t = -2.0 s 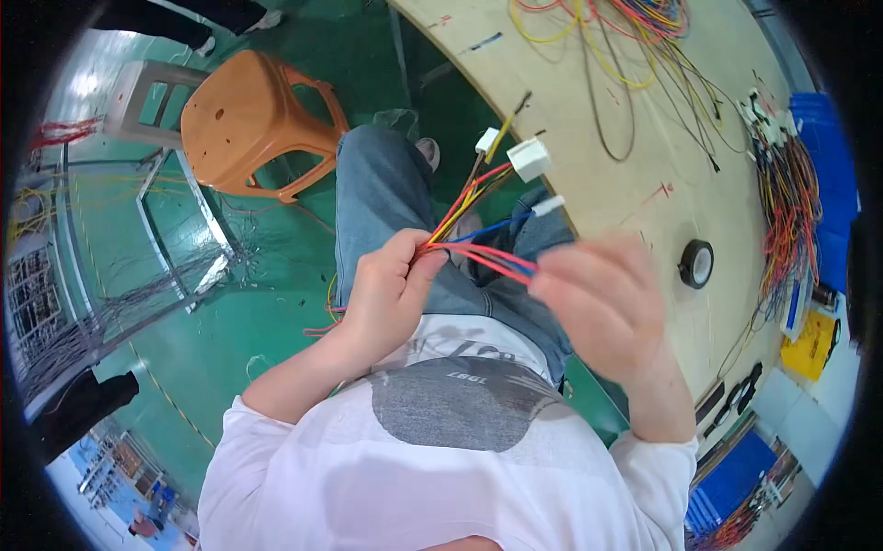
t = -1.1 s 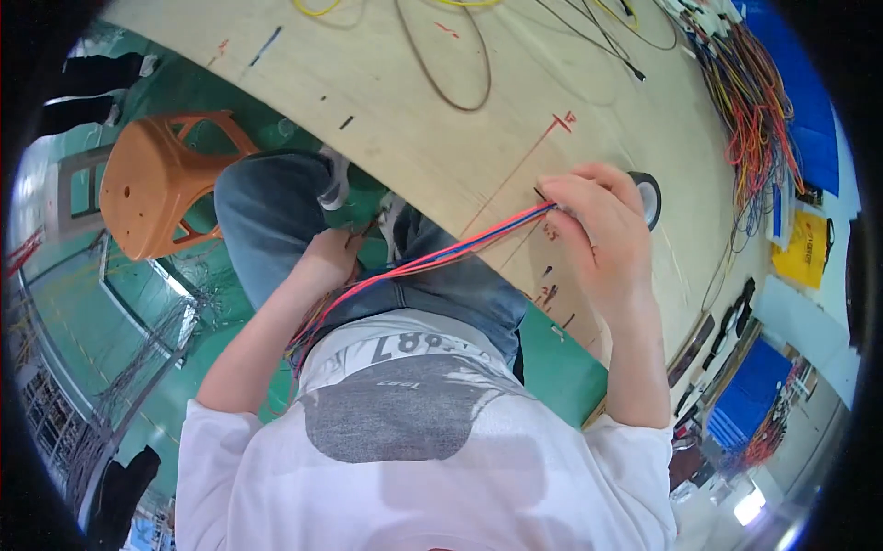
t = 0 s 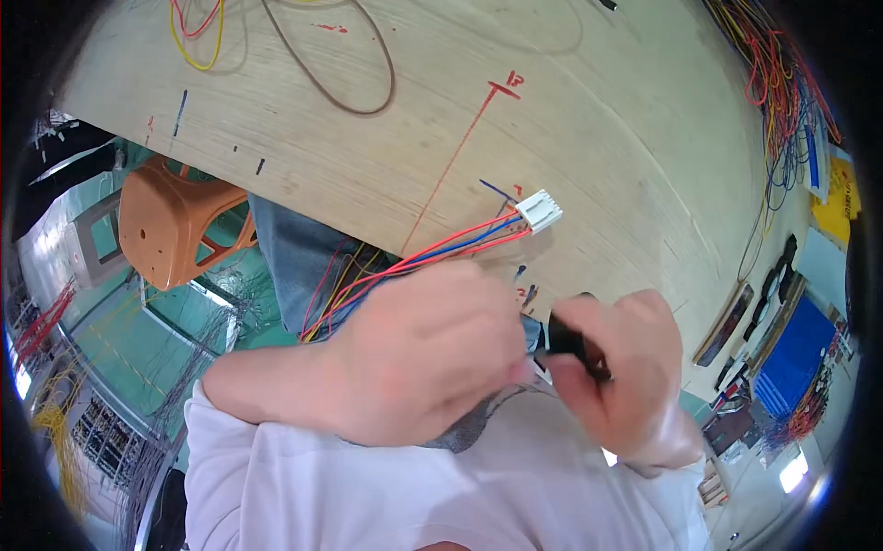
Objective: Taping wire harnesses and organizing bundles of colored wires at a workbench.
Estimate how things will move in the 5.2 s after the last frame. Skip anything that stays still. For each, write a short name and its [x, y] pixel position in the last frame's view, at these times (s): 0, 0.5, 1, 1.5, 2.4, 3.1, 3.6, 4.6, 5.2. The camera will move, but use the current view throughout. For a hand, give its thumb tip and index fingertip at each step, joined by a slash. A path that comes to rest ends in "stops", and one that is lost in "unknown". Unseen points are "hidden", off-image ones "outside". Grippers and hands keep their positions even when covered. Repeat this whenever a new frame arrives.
multicolored wire harness with white connectors: [400, 267] [533, 216] [538, 212] [545, 221] [464, 305] [374, 354] [269, 405] [303, 355] [338, 316]
black tape roll: [577, 342] [551, 310] [550, 307] [549, 309] [496, 297] [466, 211] [470, 177] [503, 410] [543, 352]
left hand: [518, 377]/[509, 360] [505, 216]/[490, 217] [514, 199]/[493, 204] [519, 203]/[509, 199] [481, 261]/[477, 235] [490, 308]/[515, 197] [473, 358]/[484, 209] [502, 373]/[505, 342] [506, 336]/[544, 306]
right hand: [549, 367]/[565, 332] [542, 250]/[535, 266] [546, 237]/[542, 257] [553, 244]/[548, 261] [512, 242]/[509, 223] [524, 312]/[539, 274] [523, 307]/[525, 273] [511, 240]/[504, 223] [523, 223]/[516, 204]

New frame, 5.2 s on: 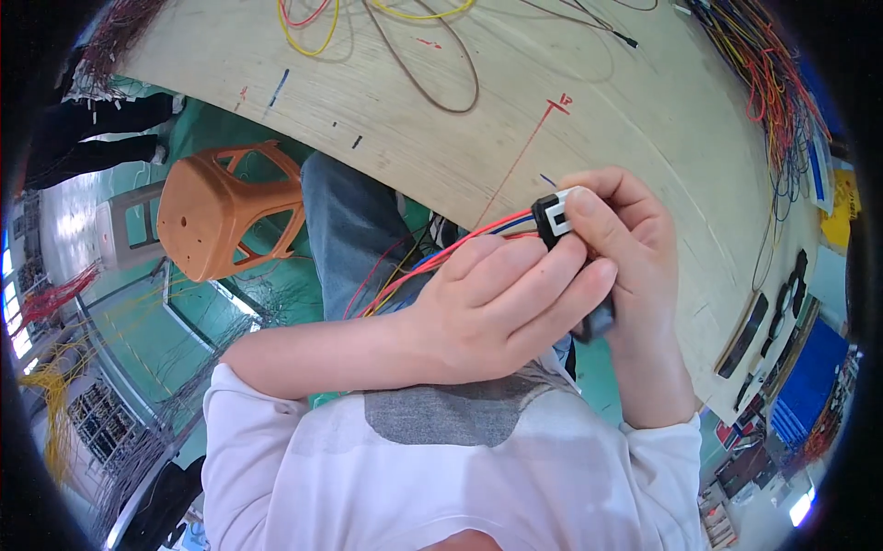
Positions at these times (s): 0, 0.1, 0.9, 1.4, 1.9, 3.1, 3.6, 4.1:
multicolored wire harness with white connectors: [428, 262] [407, 280] [471, 261] [551, 227] [505, 195] [547, 262] [575, 273] [581, 258]
black tape roll: [593, 317] [544, 214] [520, 126] [545, 306] [526, 145] [571, 261] [521, 237] [542, 182]
left hand: [560, 306]/[595, 269] [559, 338]/[573, 281] [559, 181]/[557, 115] [506, 193]/[535, 186] [529, 207]/[471, 104] [560, 292]/[574, 201] [508, 255]/[541, 200] [567, 257]/[568, 157]
right hand: [578, 200]/[570, 190] [590, 206]/[584, 192] [609, 228]/[597, 221] [612, 221]/[607, 197] [580, 201]/[580, 178] [588, 239]/[581, 231] [591, 255]/[602, 241] [606, 225]/[599, 218]

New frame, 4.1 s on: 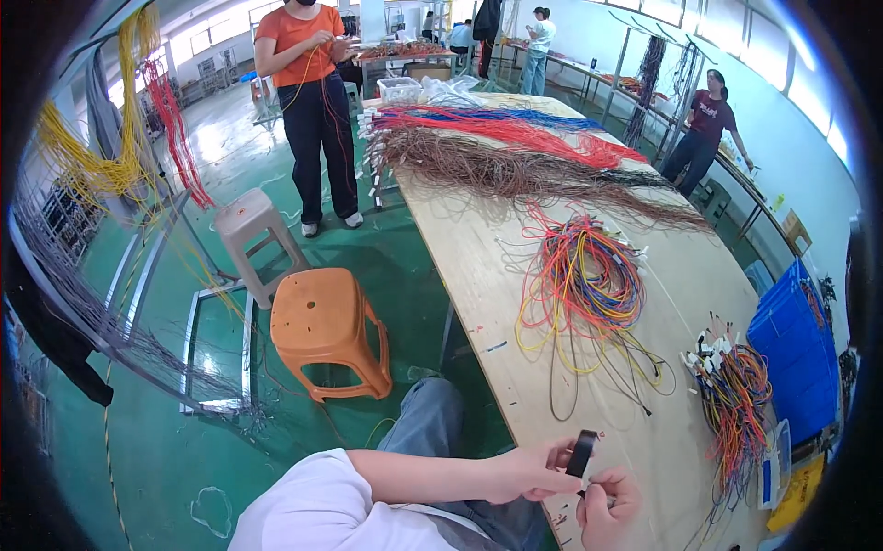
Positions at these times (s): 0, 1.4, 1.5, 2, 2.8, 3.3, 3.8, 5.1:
multicolored wire harness with white connectors: [581, 493] [549, 482] [548, 476] [562, 483] [547, 468] [455, 488] [548, 450] [564, 471]
black tape roll: [582, 455] [566, 480] [566, 450] [561, 512] [567, 467] [553, 463] [565, 440] [565, 447]
left hand: [581, 483]/[595, 451] [564, 499]/[573, 451] [564, 480]/[571, 434] [556, 505]/[583, 459] [562, 487]/[569, 432] [556, 457]/[577, 439] [561, 469]/[570, 428] [561, 481]/[564, 424]
right hand: [599, 480]/[597, 477] [586, 476]/[582, 475] [582, 480]/[578, 478] [608, 477]/[597, 479] [616, 475]/[604, 481] [660, 445]/[628, 452] [585, 451]/[576, 451] [603, 479]/[604, 484]

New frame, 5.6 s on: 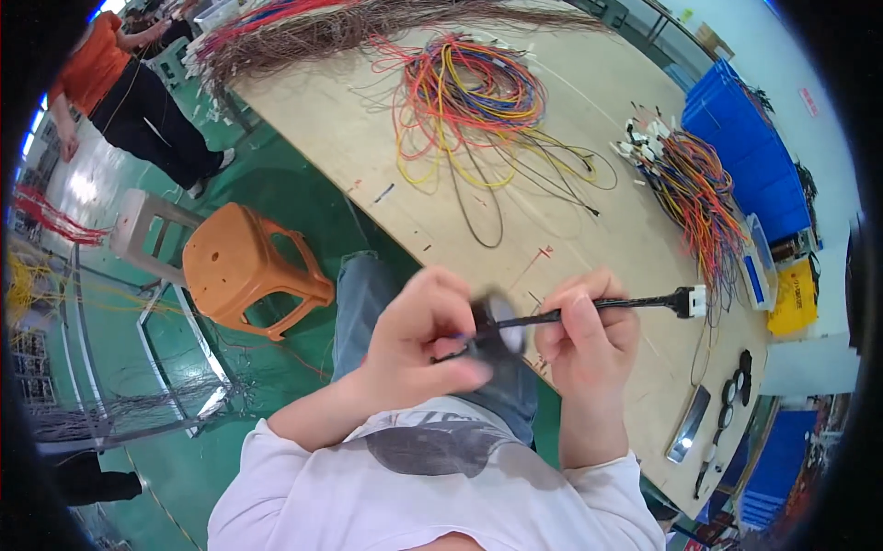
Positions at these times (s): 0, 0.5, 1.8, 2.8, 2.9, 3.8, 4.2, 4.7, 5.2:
multicolored wire harness with white connectors: [517, 321] [509, 331] [407, 308] [361, 382] [377, 381] [297, 314] [195, 303] [216, 335] [204, 240]
black tape roll: [498, 325] [430, 340] [459, 332] [626, 284] [620, 286] [621, 297] stops
left hand: [481, 398]/[477, 309] [448, 360]/[457, 287] [427, 311]/[428, 301] [316, 316]/[314, 321] [401, 333]/[381, 307] [339, 344]/[333, 337] [241, 306]/[248, 349] [196, 327]/[207, 336] [227, 366]/[233, 374]
right hand: [578, 292]/[568, 308] [604, 300]/[596, 317] [448, 341]/[441, 321] [627, 291]/[633, 264] [624, 292]/[630, 263] [305, 355]/[315, 340] [249, 108]/[255, 102] [211, 353]/[253, 362] [132, 183]/[204, 311]

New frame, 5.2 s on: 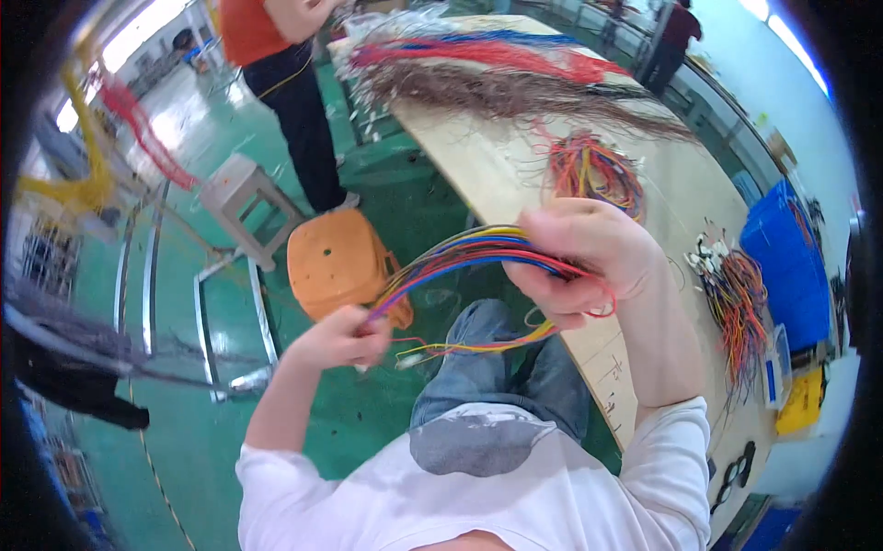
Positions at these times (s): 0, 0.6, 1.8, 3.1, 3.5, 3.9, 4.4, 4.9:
multicolored wire harness with white connectors: [469, 248] [344, 165] [352, 80] [339, 95] [337, 67] [267, 78] [369, 167] [373, 246]
left hand: [387, 347]/[379, 356] [105, 145]/[121, 188] unknown
right hand: [533, 207]/[527, 300] [486, 281]/[467, 277] [454, 196]/[449, 201] [405, 219]/[431, 203] [374, 184]/[373, 180] [460, 269]/[465, 266] [432, 249]/[438, 275] [466, 323]/[477, 323]

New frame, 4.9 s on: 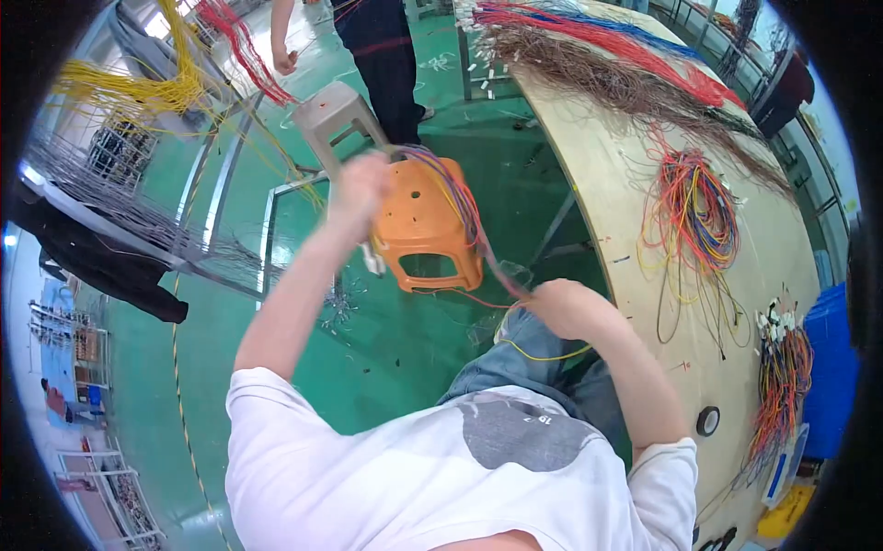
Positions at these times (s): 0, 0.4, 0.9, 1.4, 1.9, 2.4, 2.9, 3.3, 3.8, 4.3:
multicolored wire harness with white connectors: [462, 207] [477, 328] [499, 328] [412, 199] [445, 290] [438, 234] [343, 268] [438, 258] [527, 346] [540, 304]
left hand: [383, 162]/[389, 181] [510, 274]/[501, 307] [474, 307]/[452, 318] [338, 204]/[352, 219] [397, 256]/[389, 282] [435, 222]/[447, 232] [285, 241]/[292, 250] [440, 248]/[451, 253] [510, 383]/[507, 354] [533, 289]/[539, 280]
right hand: [534, 309]/[543, 312] [510, 303]/[519, 296] [598, 310]/[596, 322] [586, 285]/[596, 292] [634, 273]/[644, 289] [467, 274]/[477, 278] [677, 243]/[677, 255] [465, 261]/[473, 259] [530, 347]/[539, 360] [533, 310]/[537, 286]

